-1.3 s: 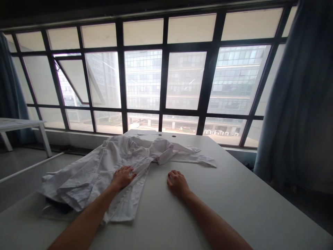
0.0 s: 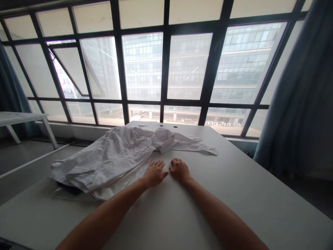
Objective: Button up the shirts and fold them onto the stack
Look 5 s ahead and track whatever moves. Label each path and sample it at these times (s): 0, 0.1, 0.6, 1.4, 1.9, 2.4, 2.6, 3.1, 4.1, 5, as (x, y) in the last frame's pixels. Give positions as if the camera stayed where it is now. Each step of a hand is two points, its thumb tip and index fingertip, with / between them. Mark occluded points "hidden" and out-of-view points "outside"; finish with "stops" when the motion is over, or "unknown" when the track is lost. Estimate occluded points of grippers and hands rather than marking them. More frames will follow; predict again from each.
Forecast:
white button-up shirt: (127, 161) (127, 161) (127, 161) (127, 161) (127, 161) (127, 161) (127, 161) (130, 161) (161, 169) (162, 182)
left hand: (166, 172)/(166, 163) (167, 170)/(166, 163) (166, 170)/(165, 164) (165, 171)/(165, 164) (165, 171)/(165, 165) (165, 170)/(165, 165) (157, 159)/(156, 154) (149, 148)/(149, 147) (151, 174)/(152, 166) (151, 199)/(145, 199)
right hand: (171, 165)/(171, 164) (171, 165)/(171, 164) (171, 165)/(171, 164) (171, 165)/(171, 163) (171, 165)/(171, 164) (174, 171)/(174, 172) (177, 173)/(177, 176) (178, 174)/(177, 175) (225, 164)/(225, 166) (186, 173)/(182, 172)

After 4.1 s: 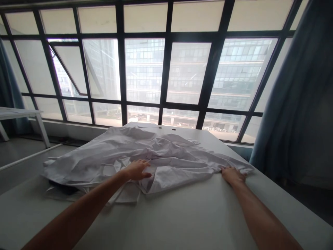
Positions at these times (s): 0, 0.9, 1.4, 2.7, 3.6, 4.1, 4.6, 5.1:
white button-up shirt: (161, 169) (164, 177) (180, 208) (174, 207) (167, 206) (169, 209) (167, 211) (168, 213)
left hand: (150, 174)/(151, 166) (151, 199)/(145, 200) (143, 182)/(144, 176) (136, 166)/(137, 164) (115, 153)/(108, 154) (115, 158)/(114, 156) (142, 166)/(145, 161) (151, 168)/(146, 171)
right hand: (224, 167)/(224, 169) (186, 173)/(183, 172) (208, 181)/(211, 191) (209, 172)/(212, 170) (208, 173)/(212, 179) (216, 176)/(223, 179) (193, 175)/(191, 169) (186, 171)/(196, 175)

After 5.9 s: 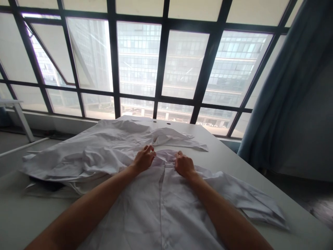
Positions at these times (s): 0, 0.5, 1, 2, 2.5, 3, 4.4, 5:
white button-up shirt: (161, 201) (161, 199) (162, 195) (160, 197) (161, 196) (161, 189) (161, 191) (160, 204)
left hand: (153, 156)/(155, 156) (158, 159)/(160, 161) (156, 156)/(156, 148) (157, 154)/(156, 152) (158, 155)/(157, 154) (159, 158)/(157, 151) (159, 159)/(158, 158) (157, 152)/(159, 146)
right hand: (175, 159)/(176, 159) (163, 164)/(163, 155) (163, 163)/(163, 162) (167, 163)/(161, 155) (177, 155)/(177, 158) (176, 152)/(180, 157) (176, 150)/(173, 153) (173, 158)/(179, 163)

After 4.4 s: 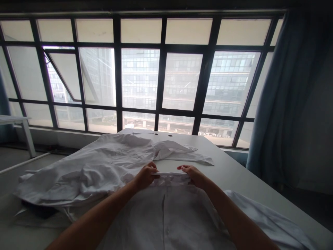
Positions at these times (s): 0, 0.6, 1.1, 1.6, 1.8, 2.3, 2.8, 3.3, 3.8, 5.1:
white button-up shirt: (164, 217) (164, 235) (165, 232) (166, 230) (166, 231) (165, 233) (164, 230) (164, 227) (165, 238) (167, 236)
left hand: (161, 176)/(160, 176) (159, 169)/(160, 162) (170, 186)/(169, 186) (169, 178)/(167, 186) (170, 182)/(170, 185) (168, 181)/(167, 181) (153, 171)/(156, 171) (155, 167)/(153, 158) (163, 184)/(162, 185) (167, 181)/(165, 184)
right hand: (179, 166)/(176, 169) (176, 176)/(183, 181) (176, 171)/(177, 164) (177, 173)/(175, 163) (178, 174)/(169, 166) (181, 168)/(179, 167) (184, 171)/(184, 169) (185, 164)/(183, 156) (164, 185)/(168, 184) (165, 180)/(167, 182)

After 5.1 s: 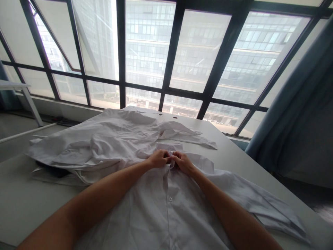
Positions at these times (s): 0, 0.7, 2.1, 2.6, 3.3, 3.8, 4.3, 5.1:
left hand: (173, 158)/(169, 161) (172, 157)/(169, 162) (172, 155)/(168, 161) (171, 156)/(167, 160) (171, 157)/(168, 156) (172, 158)/(167, 155) (168, 158)/(166, 153) (169, 158)/(173, 156)

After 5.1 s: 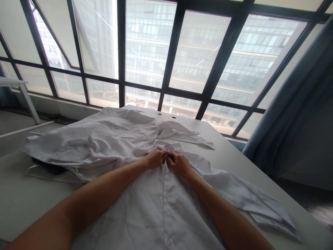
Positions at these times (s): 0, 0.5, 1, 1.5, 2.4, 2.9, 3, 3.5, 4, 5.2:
white button-up shirt: (165, 201) (166, 200) (166, 200) (166, 201) (166, 202) (166, 202) (166, 202) (166, 202) (166, 202) (165, 191)
left hand: (166, 157)/(170, 155) (166, 162)/(163, 162) (166, 174)/(163, 174) (170, 171)/(164, 171) (169, 172)/(165, 173) (171, 168)/(165, 174) (169, 170)/(165, 174) (170, 172)/(165, 174) (164, 172)/(163, 170) (141, 151)/(137, 149)
right hand: (168, 158)/(168, 157) (166, 164)/(171, 169) (171, 173)/(172, 174) (170, 173)/(170, 172) (169, 172)/(170, 172) (166, 173)/(168, 174) (166, 173)/(168, 174) (167, 170)/(169, 173) (168, 169)/(171, 173) (206, 165)/(210, 167)

